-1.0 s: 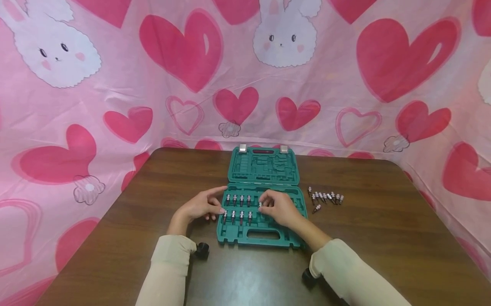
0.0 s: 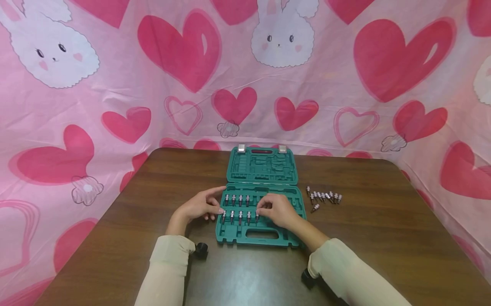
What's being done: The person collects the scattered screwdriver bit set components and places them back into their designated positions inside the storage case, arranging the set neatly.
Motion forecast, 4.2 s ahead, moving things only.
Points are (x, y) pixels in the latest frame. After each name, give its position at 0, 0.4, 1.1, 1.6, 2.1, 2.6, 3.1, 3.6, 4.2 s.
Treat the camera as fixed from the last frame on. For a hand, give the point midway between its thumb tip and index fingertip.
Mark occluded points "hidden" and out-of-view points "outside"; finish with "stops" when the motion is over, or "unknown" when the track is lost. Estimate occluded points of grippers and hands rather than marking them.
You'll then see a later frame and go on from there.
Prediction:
right hand: (257, 213) (256, 213) (256, 214) (257, 213) (259, 211) (271, 206) (285, 205) (296, 206) (311, 206)

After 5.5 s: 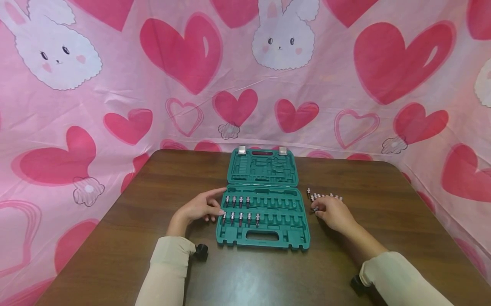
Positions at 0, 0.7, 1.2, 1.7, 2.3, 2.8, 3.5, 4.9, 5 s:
silver socket bit with black tip: (316, 210) (315, 209) (314, 210) (315, 210) (314, 210) (314, 212) (310, 200) (268, 208) (268, 208)
right hand: (315, 212) (311, 212) (314, 211) (311, 212) (311, 213) (314, 215) (309, 202) (267, 209) (266, 210)

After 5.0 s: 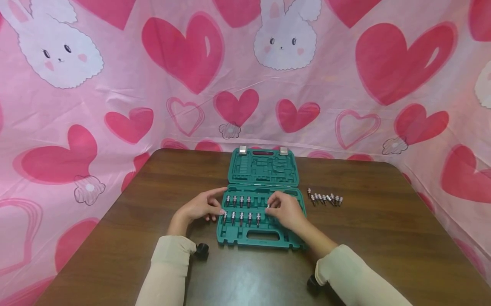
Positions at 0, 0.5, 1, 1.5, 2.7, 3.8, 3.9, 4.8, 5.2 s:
silver socket bit with black tip: (269, 208) (267, 216) stops
right hand: (267, 210) (265, 215) (265, 216) (266, 216) (285, 205) (326, 198) (328, 198) (340, 199) (341, 201)

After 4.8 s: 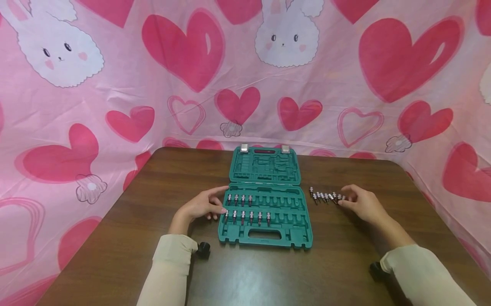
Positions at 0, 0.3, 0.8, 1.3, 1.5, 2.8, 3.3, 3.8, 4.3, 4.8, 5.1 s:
silver socket bit with black tip: (344, 198) (343, 199) (343, 199) (344, 199) (344, 199) (332, 192) (317, 189) (303, 190) (294, 190) (283, 190) (278, 190)
right hand: (343, 198) (343, 200) (344, 202) (346, 202) (346, 202) (334, 193) (319, 190) (303, 190) (294, 190) (282, 190) (277, 191)

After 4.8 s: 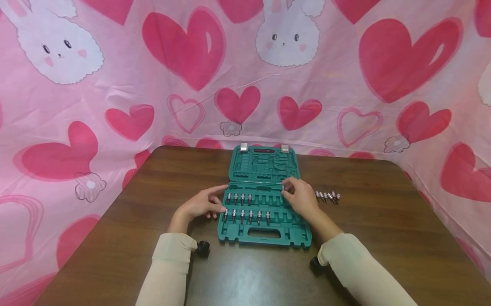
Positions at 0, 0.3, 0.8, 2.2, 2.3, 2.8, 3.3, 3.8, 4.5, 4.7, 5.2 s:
silver socket bit with black tip: (283, 189) (278, 189) (270, 191) (258, 196) stops
right hand: (282, 190) (277, 190) (269, 192) (257, 197) (257, 198) (255, 199) (255, 200) (262, 199) (282, 198) (287, 198) (301, 197)

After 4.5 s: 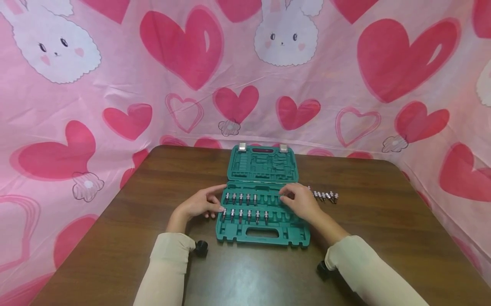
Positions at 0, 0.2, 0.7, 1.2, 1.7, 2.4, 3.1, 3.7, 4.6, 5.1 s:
silver socket bit with black tip: (336, 197) (336, 197) (336, 197) (336, 197) (336, 197) (336, 197) (337, 200) (337, 196) (314, 189) (304, 189)
right hand: (280, 197) (285, 198) (299, 196) (313, 196) (328, 196) (336, 197) (337, 202) (337, 199) (313, 191) (303, 190)

